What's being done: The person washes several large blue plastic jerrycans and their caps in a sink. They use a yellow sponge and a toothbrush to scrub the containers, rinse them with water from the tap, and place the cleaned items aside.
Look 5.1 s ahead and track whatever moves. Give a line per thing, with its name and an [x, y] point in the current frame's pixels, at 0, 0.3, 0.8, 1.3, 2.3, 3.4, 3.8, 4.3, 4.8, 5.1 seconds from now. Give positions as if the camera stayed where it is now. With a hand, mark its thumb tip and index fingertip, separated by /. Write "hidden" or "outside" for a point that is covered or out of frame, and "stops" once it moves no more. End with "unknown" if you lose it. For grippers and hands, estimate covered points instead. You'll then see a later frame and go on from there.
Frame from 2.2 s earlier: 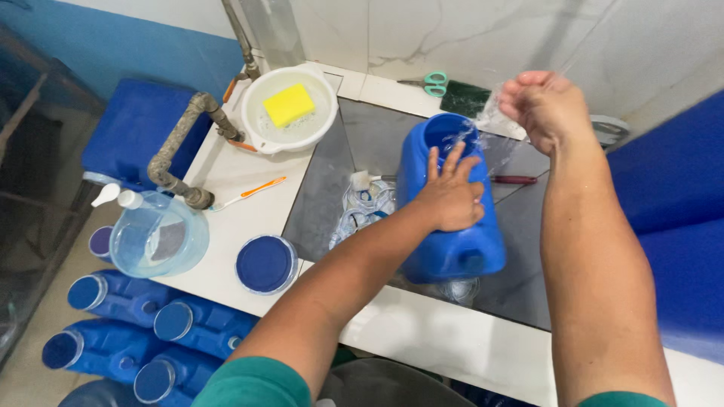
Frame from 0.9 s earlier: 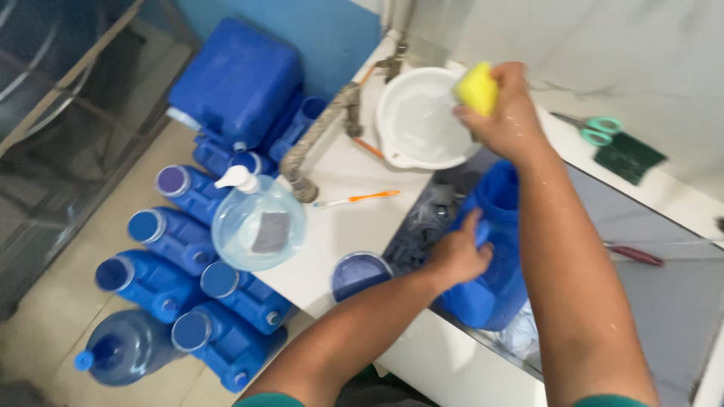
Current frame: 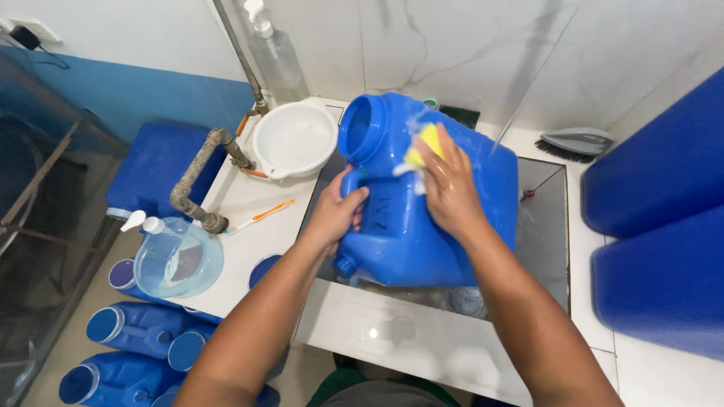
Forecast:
large blue plastic jerrycan: [428, 194] [412, 205] [398, 153] [390, 168] [439, 219] [428, 221] [410, 225] [403, 219] [396, 225] [433, 221]
yellow sponge: [427, 146] [466, 136] [408, 175] [472, 195] [482, 105] [446, 138] [396, 166] [459, 202] [497, 222] [477, 120]
left hand: [367, 192]/[356, 162] [349, 206]/[338, 169] [326, 168]/[317, 130] [317, 187]/[306, 146] [408, 218]/[398, 172] [365, 159]/[349, 143] [332, 174]/[320, 161] [312, 183]/[303, 174] [308, 191]/[297, 176] [422, 187]/[404, 158]
right hand: [449, 164]/[441, 139] [472, 157]/[474, 131] [420, 194]/[411, 164] [456, 201]/[458, 172] [480, 107]/[464, 90] [458, 167]/[460, 139] [425, 194]/[416, 167] [452, 210]/[442, 190] [484, 235]/[492, 208] [472, 144]/[476, 112]

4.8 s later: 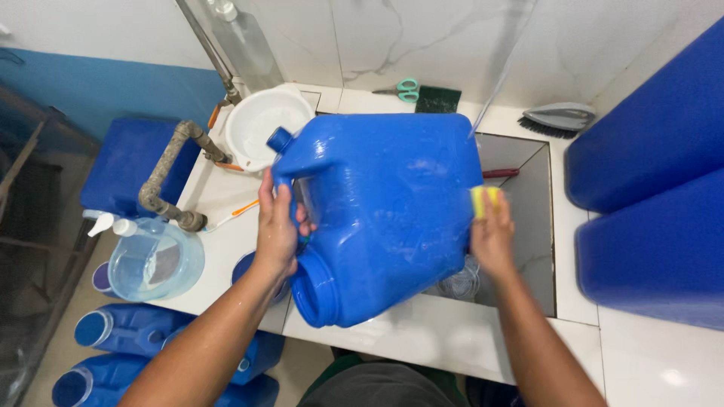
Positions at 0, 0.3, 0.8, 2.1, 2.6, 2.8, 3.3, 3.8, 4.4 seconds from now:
large blue plastic jerrycan: [379, 213] [418, 206] [439, 199] [384, 209] [418, 199] [429, 191] [411, 188] [402, 196] [435, 196]
yellow sponge: [485, 202] [461, 96] [474, 84] [344, 198] stops
left hand: [283, 182]/[272, 166] [405, 172]/[386, 141] [468, 204]/[475, 188] [387, 192]/[383, 163] [434, 157]/[423, 135] [443, 152]/[438, 125] [420, 145]/[408, 128] [406, 155]/[376, 136] [437, 176]/[423, 148]
right hand: [472, 217]/[479, 188] [457, 123]/[459, 88] [468, 98]/[477, 82] [416, 111]/[418, 110] [476, 110]/[472, 106] [484, 101]/[481, 95] [474, 97]/[474, 94] [483, 94]/[481, 87] [457, 81]/[461, 104]

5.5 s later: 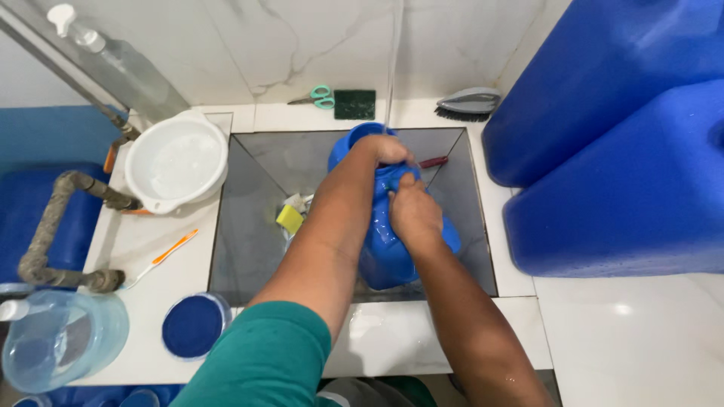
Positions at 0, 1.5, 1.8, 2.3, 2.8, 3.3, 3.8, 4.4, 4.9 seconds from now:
large blue plastic jerrycan: [396, 215] [439, 239] [472, 244] [394, 225] [350, 214] [346, 203] [367, 213] [348, 160] [308, 92]
left hand: [408, 144]/[396, 146] [318, 116]/[333, 112] [384, 102]/[385, 108] [432, 151]/[435, 117] [342, 182]/[332, 162] [334, 153]/[316, 144] [382, 198]/[370, 167] [259, 187]/[275, 188] [113, 171]/[169, 165]
right hand: [390, 193]/[408, 183] [518, 268]/[532, 247] [519, 307]/[552, 291] [411, 186]/[410, 189] [363, 142]/[364, 128] [367, 120]/[365, 117] [362, 118]/[364, 112] [351, 105]/[394, 81] [400, 111]/[377, 124]

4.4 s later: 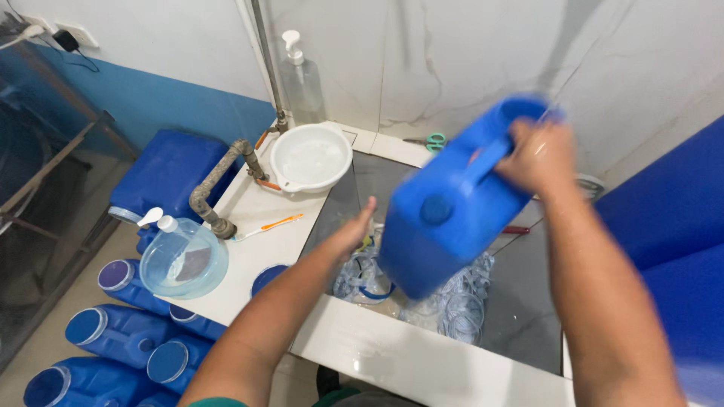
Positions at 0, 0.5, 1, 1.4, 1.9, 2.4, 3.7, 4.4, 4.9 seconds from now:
large blue plastic jerrycan: [458, 201] [450, 140] [492, 142] [449, 227] [447, 254] [440, 243] [452, 252] [464, 134] [451, 134]
left hand: [372, 200]/[375, 208] [295, 151]/[319, 161] [335, 155]/[330, 102] [409, 188]/[408, 129] [453, 283]/[473, 260] [483, 229]/[463, 214] [448, 226]/[432, 205] [297, 145]/[309, 146] [368, 179]/[334, 117]
right hand: [480, 159]/[521, 152] [518, 176]/[489, 182] [465, 216]/[446, 213] [519, 210]/[534, 203] [489, 176]/[492, 166] [505, 150]/[505, 147] [452, 219]/[483, 203] [536, 162]/[513, 152] [467, 246]/[464, 246]

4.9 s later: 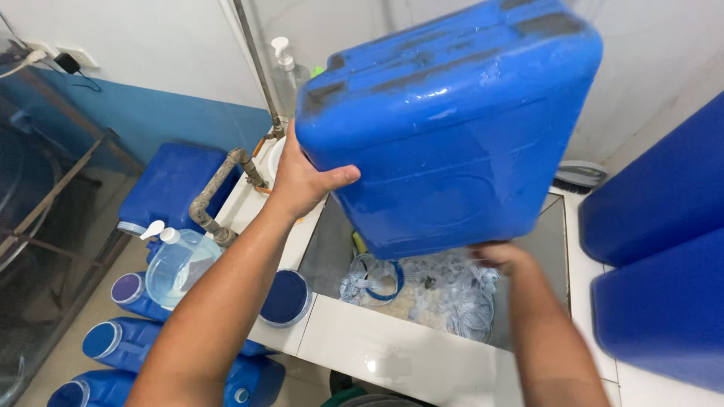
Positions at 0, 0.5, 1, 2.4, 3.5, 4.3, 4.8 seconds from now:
large blue plastic jerrycan: [447, 130] [473, 215] [476, 220] [474, 260] [451, 153] [487, 152] outside
left hand: [360, 177]/[326, 117] [472, 245]/[464, 168] [475, 246]/[471, 169] [449, 295]/[462, 218] [370, 195]/[332, 119] [389, 174]/[377, 93] [686, 110]/[629, 55]
right hand: [468, 241]/[466, 242] [515, 112]/[505, 105] [521, 121]/[517, 115] [486, 168]/[488, 161] [590, 227]/[578, 218] [478, 264]/[479, 256] outside/[653, 398]

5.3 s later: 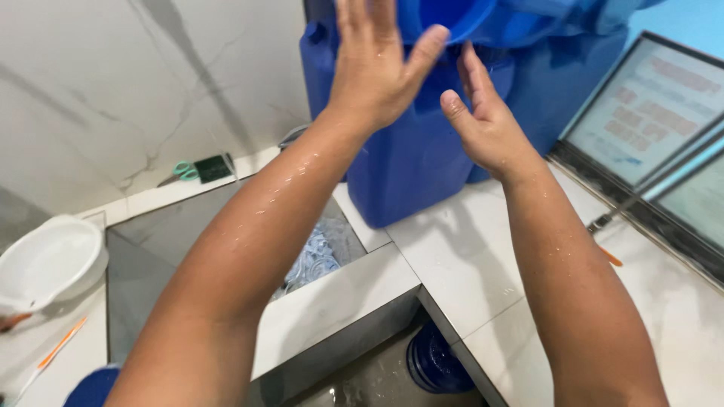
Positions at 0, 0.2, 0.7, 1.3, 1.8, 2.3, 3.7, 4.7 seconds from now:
large blue plastic jerrycan: [486, 20] [467, 35] hidden hidden hidden hidden hidden hidden
round blue jerrycan cap: [93, 388] [93, 388] [93, 388] [173, 197] [225, 138] [216, 130] [160, 194] [165, 177]
left hand: [445, 44]/outside [437, 102]/[383, 20] [223, 339]/[170, 302] [183, 336]/[127, 320] [243, 137]/[251, 140] [230, 127]/[246, 130] [220, 188]/[230, 195] [199, 208]/[182, 210]
right hand: [447, 97]/[469, 43] [406, 136]/[412, 115] [252, 285]/[261, 284] [229, 170]/[237, 172] [290, 146]/[295, 148] [280, 166]/[273, 133] [227, 196]/[233, 193] [218, 163]/[223, 153]

